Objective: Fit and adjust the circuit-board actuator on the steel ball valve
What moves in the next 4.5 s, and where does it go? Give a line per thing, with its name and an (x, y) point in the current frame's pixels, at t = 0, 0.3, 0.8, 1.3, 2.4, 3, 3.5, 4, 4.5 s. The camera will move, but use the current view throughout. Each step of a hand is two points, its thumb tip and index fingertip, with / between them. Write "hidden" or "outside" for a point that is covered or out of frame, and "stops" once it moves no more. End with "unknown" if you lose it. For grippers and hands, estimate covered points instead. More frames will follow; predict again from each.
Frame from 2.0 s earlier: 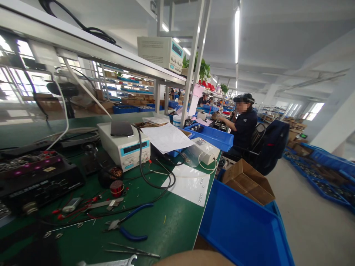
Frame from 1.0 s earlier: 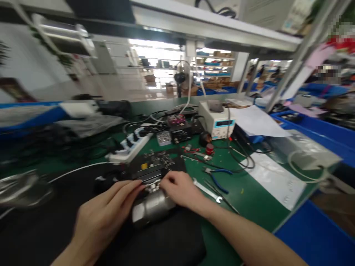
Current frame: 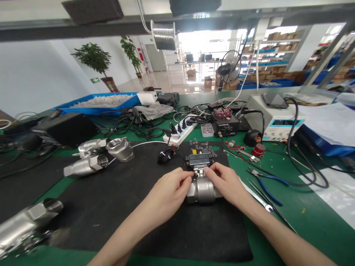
steel ball valve with circuit-board actuator: (200, 180) (201, 181) (200, 180) (200, 181) (200, 180) (200, 179) (196, 183) (193, 186) (193, 187)
left hand: (193, 178)/(197, 184) (195, 177)/(195, 187) (196, 175)/(196, 184) (193, 170)/(195, 175) (193, 168)/(193, 176) (188, 159)/(186, 167) (189, 159)/(195, 165) (191, 164)/(195, 163) (194, 167)/(197, 164)
right hand: (209, 169)/(209, 178) (208, 169)/(209, 177) (202, 179)/(209, 176) (203, 174)/(209, 178) (204, 173)/(210, 178) (205, 208)/(208, 180) (198, 208)/(202, 184) (195, 216)/(201, 187) (194, 216)/(202, 188)

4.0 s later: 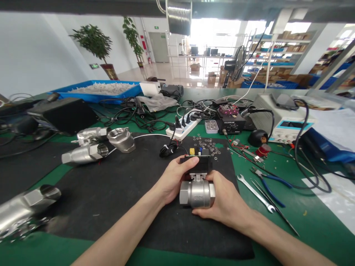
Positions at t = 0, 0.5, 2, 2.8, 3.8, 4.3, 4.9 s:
silver open-end wrench: (256, 194) (256, 194) (250, 188) (209, 186) (219, 181) (218, 178) (215, 183)
right hand: (199, 211)/(205, 183) (198, 212)/(206, 185) (260, 195)/(256, 192) (222, 189)/(227, 194) (221, 184)/(237, 187) (219, 177)/(229, 188) (219, 186)/(238, 189)

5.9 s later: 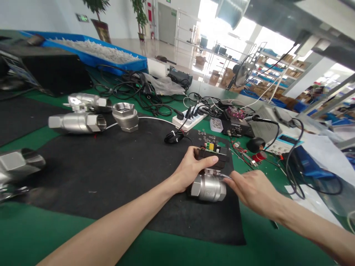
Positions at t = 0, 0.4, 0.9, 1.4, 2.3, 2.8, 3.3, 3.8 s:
steel ball valve with circuit-board actuator: (210, 177) (206, 176) (207, 176) (207, 177) (204, 178) (204, 179) (201, 181) (205, 180)
silver open-end wrench: (226, 177) (236, 176) (249, 186) (237, 173) (208, 175) (212, 178) (214, 183) (216, 188)
left hand: (215, 158)/(204, 152) (212, 159)/(209, 153) (213, 174)/(211, 157) (208, 155)/(212, 156) (210, 160)/(210, 159) (213, 161)/(214, 158) (208, 163)/(206, 160) (212, 161)/(208, 159)
right hand: (227, 182)/(235, 186) (238, 184)/(238, 182) (250, 191)/(251, 183) (237, 178)/(236, 173) (209, 179)/(211, 180) (214, 187)/(214, 182) (201, 180)/(194, 182) (216, 189)/(218, 198)

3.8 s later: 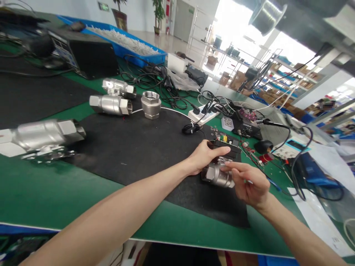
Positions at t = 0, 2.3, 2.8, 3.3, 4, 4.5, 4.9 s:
steel ball valve with circuit-board actuator: (221, 166) hidden hidden (218, 160) (231, 168) (235, 164) (267, 165)
silver open-end wrench: (233, 171) hidden hidden hidden (264, 167) stops
right hand: (232, 173)/(235, 178) (226, 142)/(233, 155) (221, 140)/(234, 155) (224, 173)/(238, 186) (233, 195)/(244, 171) (231, 185)/(237, 166) (254, 180)/(275, 165)

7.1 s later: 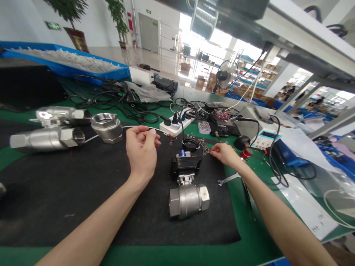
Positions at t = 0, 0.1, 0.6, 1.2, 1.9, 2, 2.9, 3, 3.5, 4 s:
left hand: (154, 130)/(148, 129) (155, 131)/(148, 130) (200, 161)/(196, 156) (191, 170)/(190, 169) (180, 181)/(178, 185) (181, 181)/(178, 185) (179, 181)/(179, 188) (178, 180)/(179, 186) (181, 168)/(185, 166) (199, 173)/(193, 164)
right hand: (212, 152)/(212, 152) (211, 153)/(212, 154) (204, 160)/(205, 161) (199, 173)/(195, 169) (198, 181)/(193, 182) (198, 180)/(193, 183) (209, 154)/(207, 151) (208, 154)/(205, 151) (208, 155)/(207, 154) (204, 162)/(203, 159)

